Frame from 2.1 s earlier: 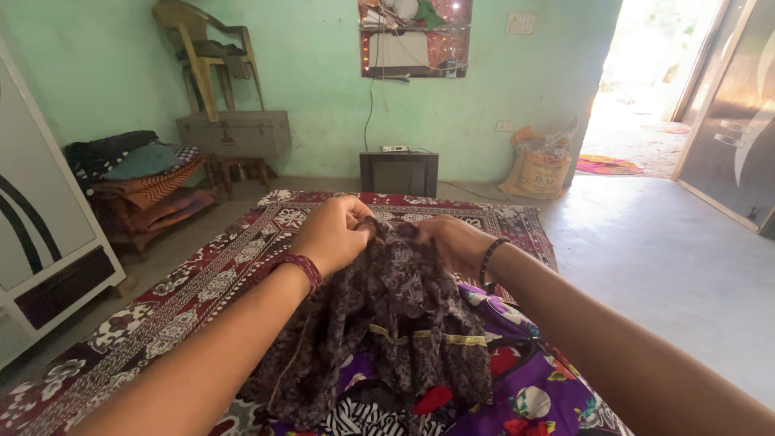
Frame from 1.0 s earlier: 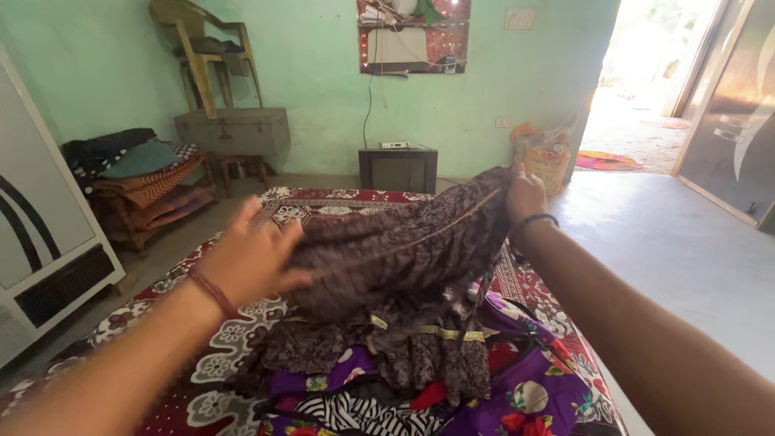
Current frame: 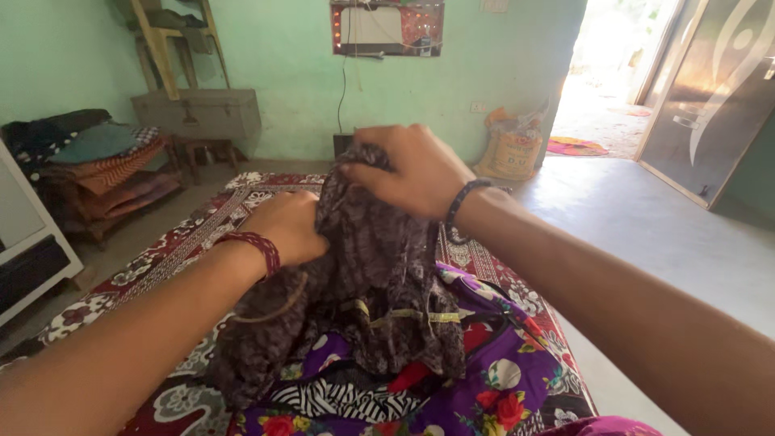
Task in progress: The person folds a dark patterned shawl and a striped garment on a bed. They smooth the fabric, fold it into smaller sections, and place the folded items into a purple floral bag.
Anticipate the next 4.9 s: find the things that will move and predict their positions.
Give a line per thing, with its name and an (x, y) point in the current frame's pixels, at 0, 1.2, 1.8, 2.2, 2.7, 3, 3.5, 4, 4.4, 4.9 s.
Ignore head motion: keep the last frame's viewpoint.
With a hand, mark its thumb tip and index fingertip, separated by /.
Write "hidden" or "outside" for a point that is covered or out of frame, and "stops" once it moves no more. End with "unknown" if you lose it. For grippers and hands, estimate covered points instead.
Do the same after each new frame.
dark patterned garment with gold trim: (357, 279) (312, 256) (351, 268) (340, 269) (337, 263) (336, 266) (347, 259) (324, 213) (321, 193) (333, 199)
left hand: (319, 248)/(309, 226) (226, 142)/(212, 117) (299, 233)/(328, 182) (295, 162)/(289, 152) (267, 152)/(294, 124) (252, 153)/(269, 125) (382, 201)/(340, 96) (306, 15)/outside (307, 36)/outside (171, 163)/(130, 129)
right hand: (353, 177)/(365, 163) (400, 225)/(345, 199) (385, 178)/(373, 127) (394, 216)/(372, 176) (372, 189)/(360, 141) (365, 226)/(281, 191) (368, 112)/(359, 130) (298, 163)/(348, 70) (311, 210)/(320, 197) (398, 122)/(401, 117)

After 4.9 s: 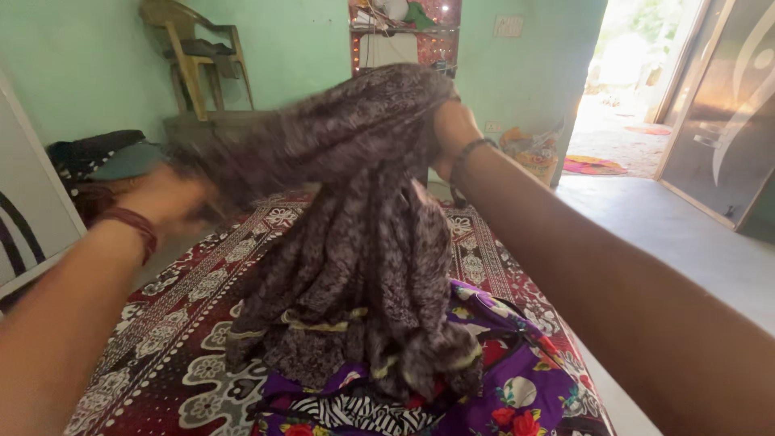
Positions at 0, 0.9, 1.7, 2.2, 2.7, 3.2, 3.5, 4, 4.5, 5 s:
dark patterned garment with gold trim: (363, 218) (347, 256) (341, 224) (374, 248) (372, 250) (335, 234) (306, 198) (375, 328) (349, 315) (213, 365)
left hand: (227, 186)/(194, 156) (307, 172)/(307, 203) (305, 145)/(311, 178) (324, 254)/(318, 266) (406, 291)/(396, 270) (319, 219)/(301, 201) (331, 203)/(299, 152) (394, 332)/(380, 314) (366, 290)/(330, 263) (221, 368)/(215, 319)
right hand: (424, 148)/(426, 143) (343, 153)/(375, 130) (361, 238)/(355, 230) (417, 172)/(394, 172) (379, 176)/(390, 168) (341, 177)/(347, 143) (377, 208)/(379, 177) (460, 343)/(456, 311) (365, 284)/(360, 274) (264, 360)/(271, 322)

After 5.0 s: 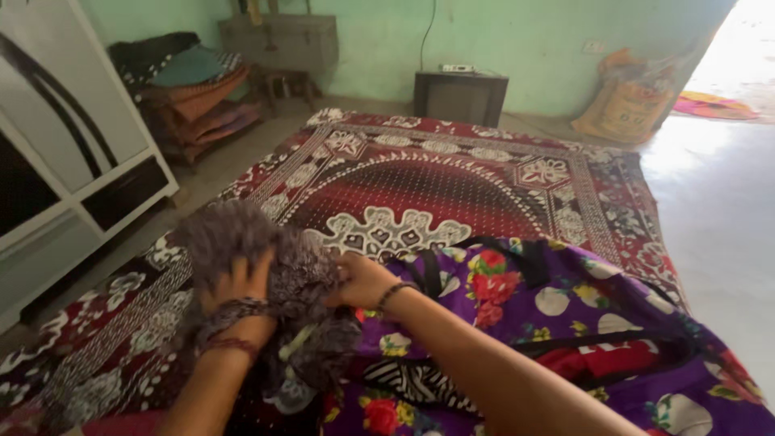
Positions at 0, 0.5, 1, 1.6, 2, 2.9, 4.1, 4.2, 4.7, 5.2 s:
dark patterned garment with gold trim: (266, 297) (259, 320) (259, 320) (345, 298) (327, 298) (366, 328) (363, 332) (365, 333) (371, 334) (381, 330)
purple floral bag: (521, 345) (510, 342) (520, 341) (546, 190) (512, 194) (525, 196) stops
left hand: (275, 304)/(268, 250) (396, 329)/(359, 313) (389, 256)/(379, 242) (438, 110)/(421, 103) (429, 190)/(419, 185) (444, 276)/(441, 250) (409, 300)/(408, 281) (413, 296)/(413, 281) (518, 289)/(513, 274) (456, 309)/(458, 282)
right hand: (324, 304)/(330, 259) (464, 358)/(447, 284) (622, 257)/(636, 252) (720, 113)/(723, 112) (575, 145)/(570, 134) (490, 304)/(496, 259) (534, 326)/(514, 310) (535, 322)/(516, 307) (507, 377)/(499, 308) (540, 304)/(538, 263)

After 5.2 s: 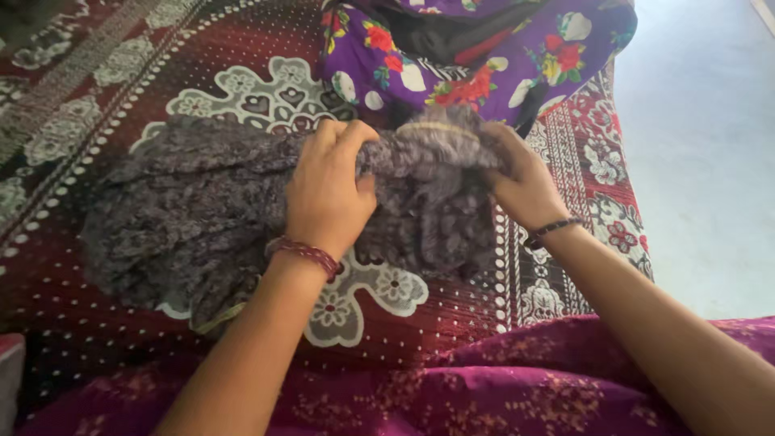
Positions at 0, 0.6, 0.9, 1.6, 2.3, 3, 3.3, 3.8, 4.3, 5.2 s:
dark patterned garment with gold trim: (285, 212) (285, 213) (304, 197) (318, 197) (316, 200) (297, 207) (293, 206) (289, 208) (297, 200) (296, 187)
left hand: (372, 179)/(374, 140) (385, 174)/(406, 147) (340, 132)/(328, 117) (305, 172)/(304, 138) (337, 178)/(321, 120) (407, 234)/(411, 219) (427, 197)/(420, 191) (431, 207)/(428, 201) (425, 206)/(436, 194) (294, 91)/(291, 94)
right hand: (477, 171)/(480, 120) (472, 195)/(460, 148) (496, 165)/(492, 127) (522, 153)/(535, 145) (531, 146)/(520, 150) (514, 158)/(512, 128) (476, 222)/(496, 172) (459, 278)/(463, 195) (510, 181)/(502, 136) (513, 183)/(501, 140)

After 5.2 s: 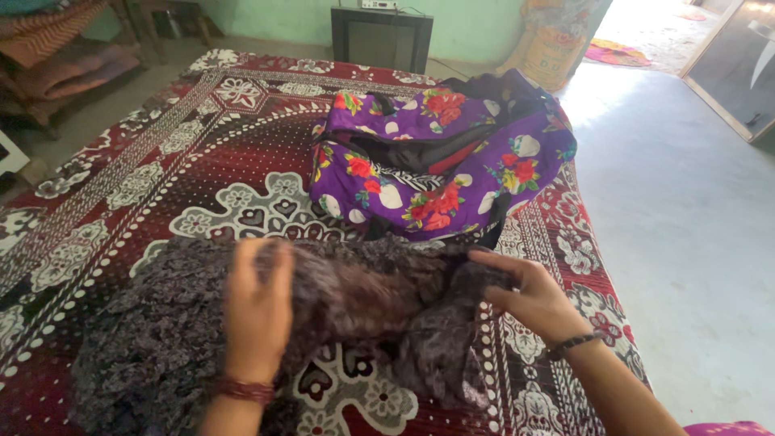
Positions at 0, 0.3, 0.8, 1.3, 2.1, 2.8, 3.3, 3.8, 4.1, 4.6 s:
dark patterned garment with gold trim: (285, 321) (269, 331) (270, 335) (273, 334) (274, 330) (272, 333) (279, 332) (289, 326) (291, 330) (280, 332)
left hand: (282, 243)/(280, 242) (381, 273)/(389, 264) (374, 285)/(379, 279) (407, 301)/(407, 290) (434, 319)/(420, 304) (426, 323)/(408, 310) (409, 374)/(387, 365) (356, 320)/(302, 285) (321, 314)/(291, 290) (406, 337)/(393, 320)
right hand: (485, 295)/(469, 255) (414, 342)/(415, 306) (460, 332)/(425, 296) (400, 378)/(418, 357) (463, 285)/(456, 292) (427, 353)/(408, 279) (477, 311)/(470, 297) (498, 284)/(503, 266) (481, 309)/(466, 281) (488, 317)/(450, 281)

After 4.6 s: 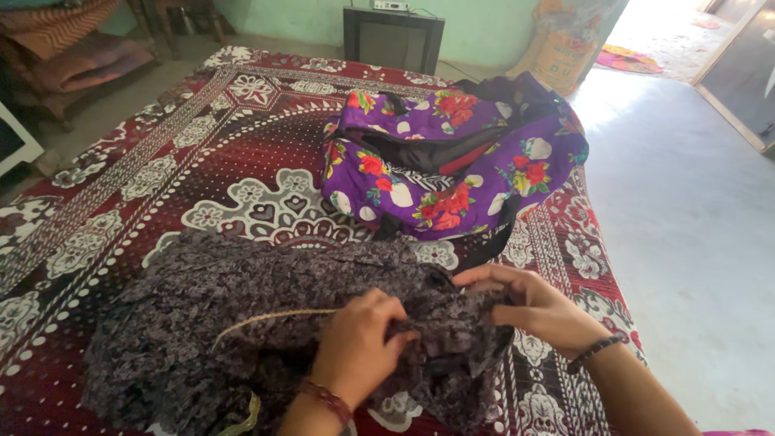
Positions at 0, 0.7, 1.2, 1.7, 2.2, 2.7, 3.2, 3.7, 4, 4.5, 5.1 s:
left hand: (412, 336)/(401, 319) (366, 296)/(365, 279) (385, 304)/(372, 291) (406, 334)/(394, 303) (346, 300)/(340, 279) (449, 366)/(452, 320) (425, 350)/(438, 316) (395, 317)/(390, 303) (423, 365)/(438, 302) (363, 294)/(380, 246) (344, 270)/(350, 234)
right hand: (494, 318)/(457, 282) (488, 345)/(415, 327) (435, 333)/(425, 322) (446, 323)/(437, 289) (462, 311)/(434, 300) (479, 295)/(483, 266) (484, 279)/(505, 248) (491, 277)/(521, 240) (497, 277)/(530, 241) (482, 314)/(470, 267) (466, 361)/(420, 296)

